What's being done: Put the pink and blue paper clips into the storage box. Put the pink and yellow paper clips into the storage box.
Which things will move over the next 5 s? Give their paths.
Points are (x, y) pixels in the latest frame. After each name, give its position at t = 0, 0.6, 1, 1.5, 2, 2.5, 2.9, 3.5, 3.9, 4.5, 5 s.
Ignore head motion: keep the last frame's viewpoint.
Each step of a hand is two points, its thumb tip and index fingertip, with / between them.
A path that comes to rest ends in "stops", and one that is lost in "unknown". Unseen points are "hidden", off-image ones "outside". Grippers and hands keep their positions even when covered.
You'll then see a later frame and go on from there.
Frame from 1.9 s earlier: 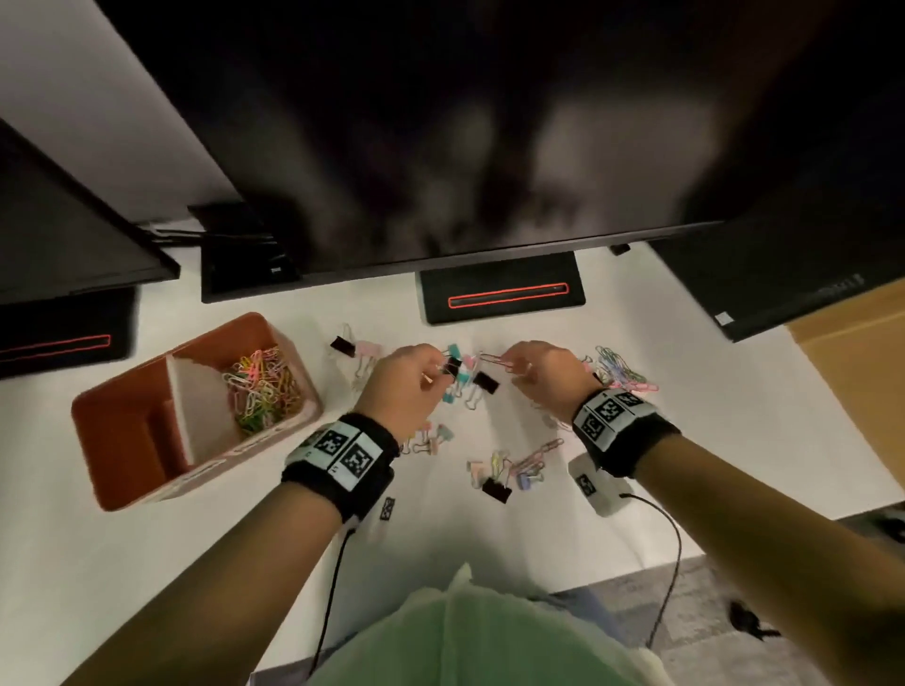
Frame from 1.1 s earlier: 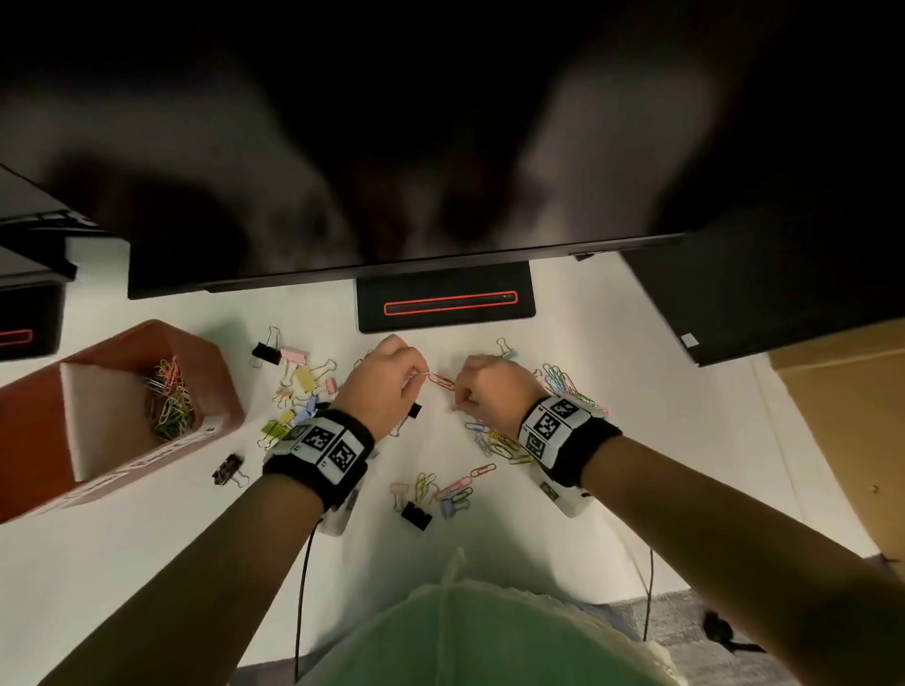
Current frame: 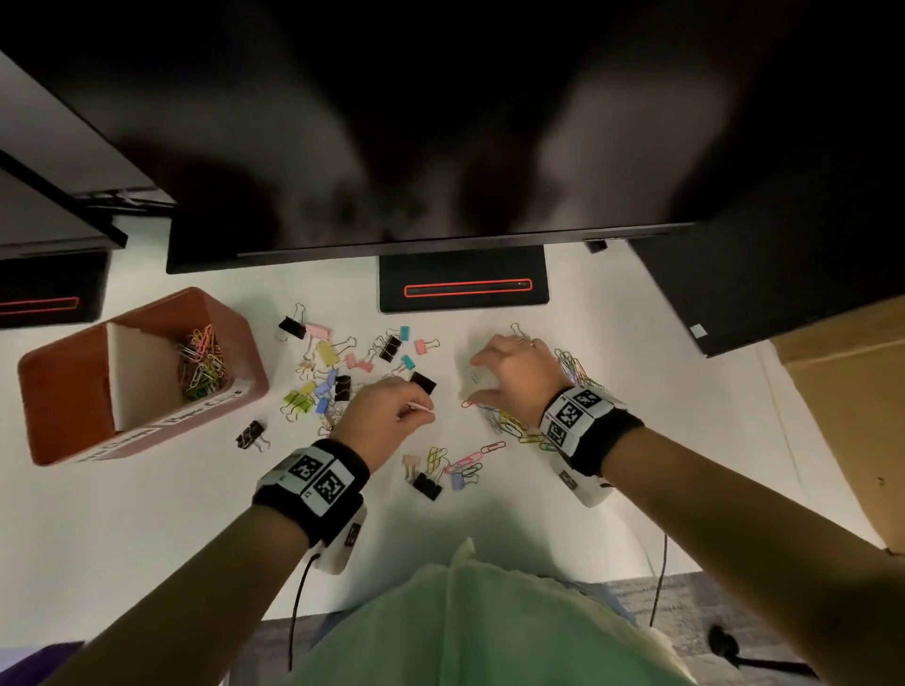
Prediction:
pale pink paper clips: (420, 407) (434, 446) (433, 431) (429, 425) (408, 422) (431, 489) (420, 452) (467, 475) (429, 462) (451, 469) (416, 456)
red and pink paper clips: (492, 448) (492, 448) (492, 448) (479, 445) (475, 453) (453, 465) (461, 437) (483, 420) (484, 423) (457, 434) (472, 428)
left hand: (432, 412)/(432, 406) (438, 458)/(434, 437) (429, 431)/(427, 428) (419, 426)/(420, 419) (405, 423)/(406, 417) (434, 492)/(437, 485) (419, 456)/(425, 448) (473, 478)/(467, 472) (432, 464)/(433, 460) (449, 469)/(445, 464) (416, 466)/(417, 444)
right hand: (470, 395)/(473, 359) (480, 414)/(466, 415) (479, 431)/(469, 427) (493, 431)/(477, 434) (488, 443)/(477, 443) (464, 462)/(458, 455) (472, 431)/(469, 431) (486, 417)/(483, 418) (489, 423)/(490, 422) (467, 430)/(464, 431) (476, 429)/(477, 428)

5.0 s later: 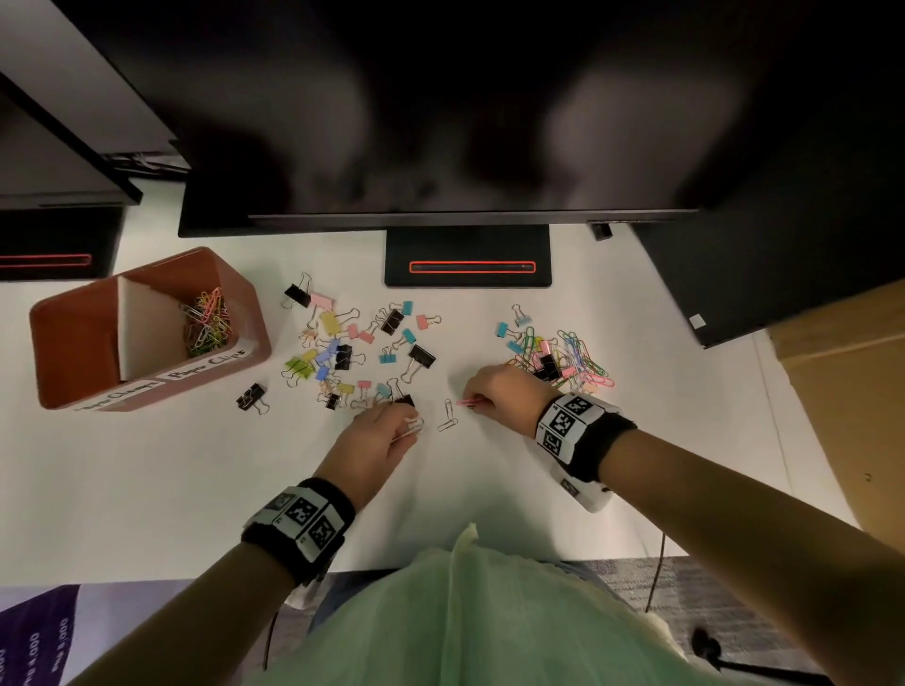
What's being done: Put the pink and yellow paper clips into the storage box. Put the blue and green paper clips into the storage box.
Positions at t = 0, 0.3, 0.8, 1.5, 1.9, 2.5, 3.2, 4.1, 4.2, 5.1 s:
pale pink paper clips: (412, 427) (447, 425) (436, 436) (355, 392) hidden hidden hidden hidden hidden hidden
red and pink paper clips: (468, 403) (447, 407) (456, 411) (284, 338) (161, 286) (164, 294) hidden hidden hidden hidden
blue and pink paper clips: hidden hidden hidden hidden hidden hidden (578, 352) (584, 335) (578, 332) (341, 306)
yellow and pink paper clips: hidden hidden hidden hidden hidden hidden (516, 366) (490, 378) (482, 381) hidden
left hand: (411, 435)/(413, 415) (448, 431)/(444, 421) (426, 440)/(424, 440) (349, 392)/(353, 395) (173, 318)/(170, 304) (346, 347)/(358, 334) (528, 397)/(526, 347) (497, 380)/(493, 375) (489, 382)/(485, 378) (172, 317)/(162, 300)
right hand: (472, 404)/(473, 404) (451, 407)/(446, 410) (458, 405)/(458, 407) (436, 381)/(437, 382) (171, 295)/(178, 285) (439, 320)/(437, 305) (568, 371)/(564, 329) (566, 348)/(568, 339) (560, 344)/(562, 336) (140, 288)/(154, 264)

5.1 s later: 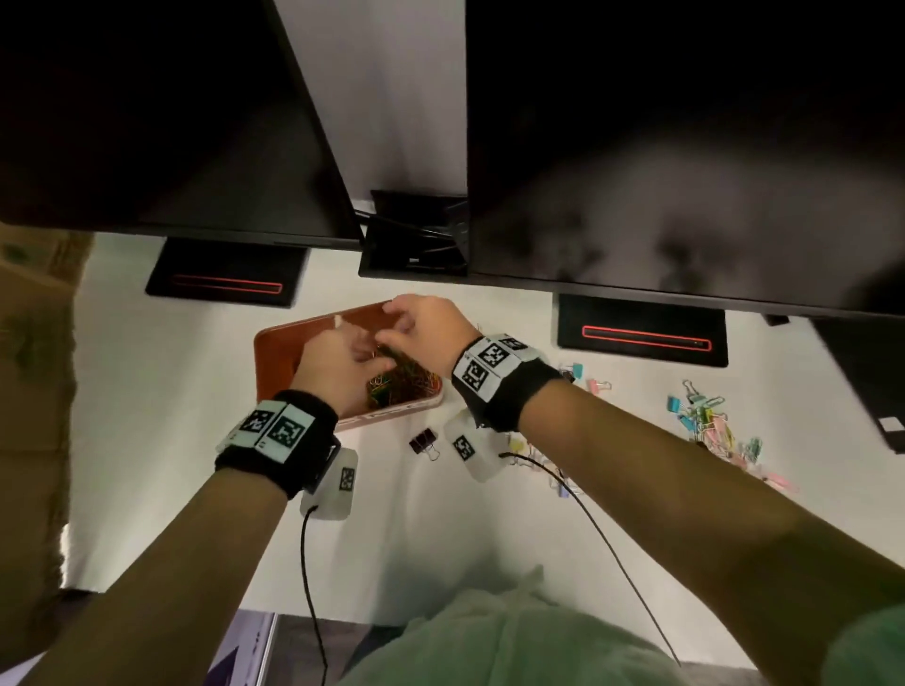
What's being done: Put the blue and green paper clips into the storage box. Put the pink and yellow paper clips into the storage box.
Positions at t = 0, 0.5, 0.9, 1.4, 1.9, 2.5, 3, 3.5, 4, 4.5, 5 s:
blue and pink paper clips: (563, 373) (421, 340) hidden hidden hidden hidden hidden hidden hidden hidden hidden
pink paper clip bunch: hidden hidden hidden hidden hidden hidden (702, 425) (693, 427) (680, 422) (666, 379) (390, 342)
green paper clips: hidden hidden hidden hidden hidden hidden (763, 458) (746, 447) (731, 432) (730, 413) (408, 329)
left hand: (390, 361)/(377, 342) (565, 391)/(570, 373) (707, 429)/(685, 414) (689, 423)/(690, 396) (731, 433)/(722, 409) (718, 427)/(694, 404) (707, 428)/(692, 412) (699, 423)/(681, 414) (684, 419)/(671, 410) (671, 375)/(662, 374) (392, 350)/(382, 350)
right hand: (380, 334)/(384, 311) (646, 377)/(633, 369) (752, 429)/(733, 392) (726, 417)/(718, 409) (758, 432)/(750, 413) (745, 430)/(733, 425) (774, 465)/(757, 456) (765, 453)/(738, 440) (750, 438)/(728, 430) (743, 417)/(726, 412) (428, 335)/(422, 336)

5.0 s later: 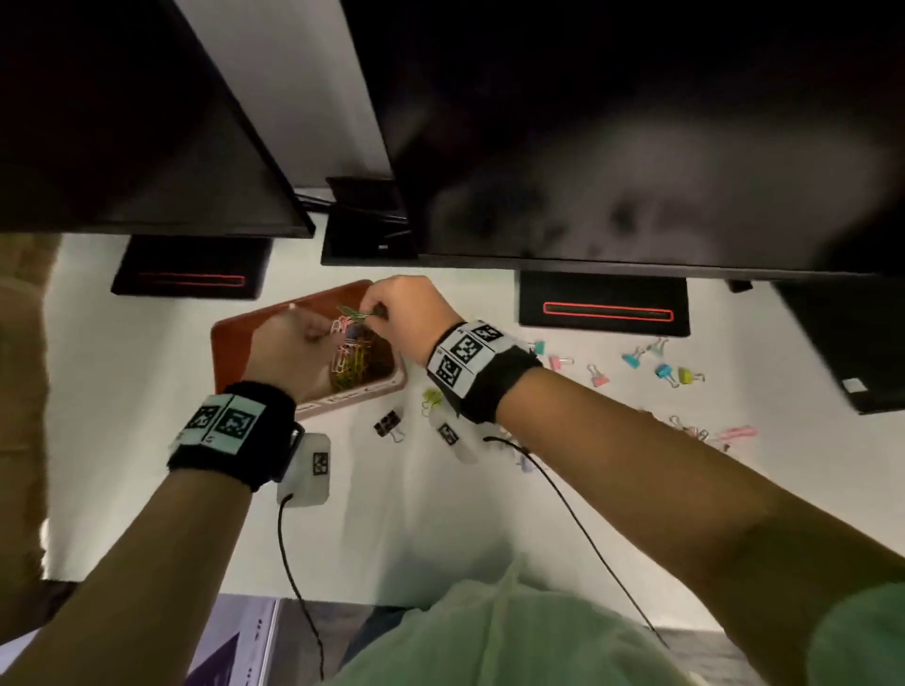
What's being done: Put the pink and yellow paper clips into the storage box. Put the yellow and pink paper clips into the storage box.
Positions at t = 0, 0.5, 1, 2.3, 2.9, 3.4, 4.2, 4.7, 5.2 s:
yellow paper clips: (663, 451) (663, 451) (663, 451) (662, 453) (664, 450) (689, 476) (658, 450) (628, 449) (593, 449)
bright pink paper clips: (735, 433) (735, 433) (753, 437) (692, 452) (689, 443) (761, 438) (709, 425) (694, 428) (681, 424)
left hand: (341, 334)/(333, 335) (483, 379)/(491, 364) (668, 450)/(667, 432) (656, 454)/(658, 449) (654, 454)/(663, 444) (686, 469)/(687, 463) (651, 450)/(657, 446) (623, 452)/(629, 447) (587, 457)/(597, 452)
right hand: (374, 318)/(370, 319) (536, 368)/(522, 360) (752, 447)/(739, 436) (698, 454)/(686, 445) (703, 447)/(695, 440) (778, 444)/(773, 440) (735, 422)/(719, 420) (721, 420)/(707, 420) (699, 423)/(691, 421)

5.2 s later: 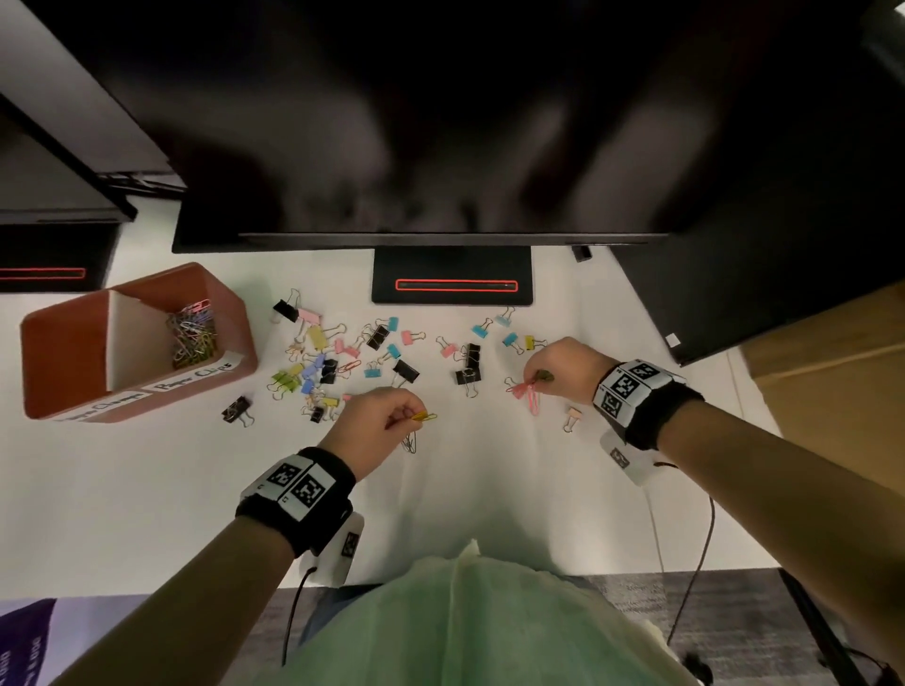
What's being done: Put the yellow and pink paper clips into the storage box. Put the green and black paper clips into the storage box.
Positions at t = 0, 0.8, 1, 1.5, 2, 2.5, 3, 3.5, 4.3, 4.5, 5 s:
bright pink paper clips: (526, 388) (152, 298) (163, 300) (190, 305) (190, 305) hidden hidden hidden hidden hidden hidden
left hand: (417, 423)/(425, 418) (132, 330)/(129, 317) (105, 322)/(115, 293) (331, 367)/(347, 349) (354, 368)/(357, 360) (320, 380)/(315, 380) (300, 438)/(294, 440) (293, 459)/(287, 460) (136, 335)/(129, 318) (143, 382)/(143, 366) (223, 438)/(226, 435)
right hand: (530, 384)/(527, 383) (135, 304)/(142, 292) (127, 319)/(141, 292) (468, 396)/(461, 390) (488, 407)/(483, 411) (479, 350)/(477, 350) (354, 409)/(358, 411) (360, 441)/(363, 440) (145, 319)/(152, 308) (190, 308)/(194, 309) (283, 411)/(277, 400)

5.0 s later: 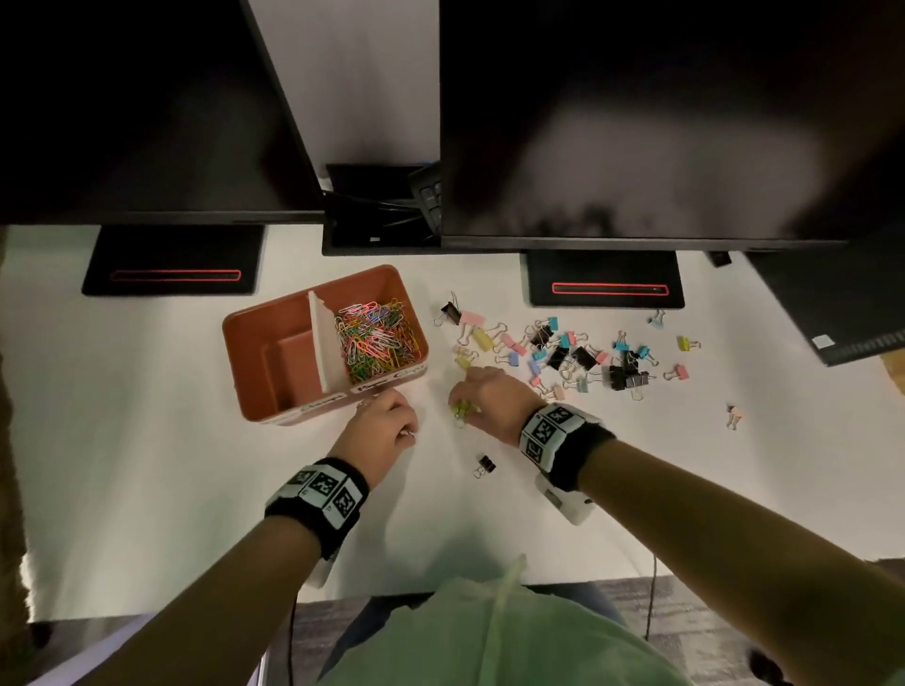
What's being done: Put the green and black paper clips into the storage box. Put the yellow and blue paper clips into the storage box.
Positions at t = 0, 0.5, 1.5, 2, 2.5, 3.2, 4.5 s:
black binder clip: (404, 422) (396, 434) (281, 361) stops
green binder clip: (462, 409) (445, 320) hidden hidden hidden hidden hidden
black binder clip: (451, 313) (453, 315) (304, 358) stops
small black binder clip: (486, 464) (486, 464) (488, 466) (488, 466) (474, 416) hidden hidden
yellow binder clip: hidden hidden hidden (471, 372) (471, 372) (471, 372) (420, 431)
blue binder clip: hidden hidden hidden hidden (557, 435) hidden (478, 378)
left hand: (405, 440)/(411, 437) (410, 444)/(413, 429) (235, 358)/(255, 314) (506, 476)/(509, 445) (486, 423)/(491, 383) (460, 386)/(467, 369) (421, 434)/(414, 429)
right hand: (467, 412)/(453, 401) (465, 325)/(431, 303) (350, 359)/(333, 337) (507, 411)/(491, 380) (511, 385)/(501, 379) (526, 425)/(521, 422) (492, 402)/(489, 400)

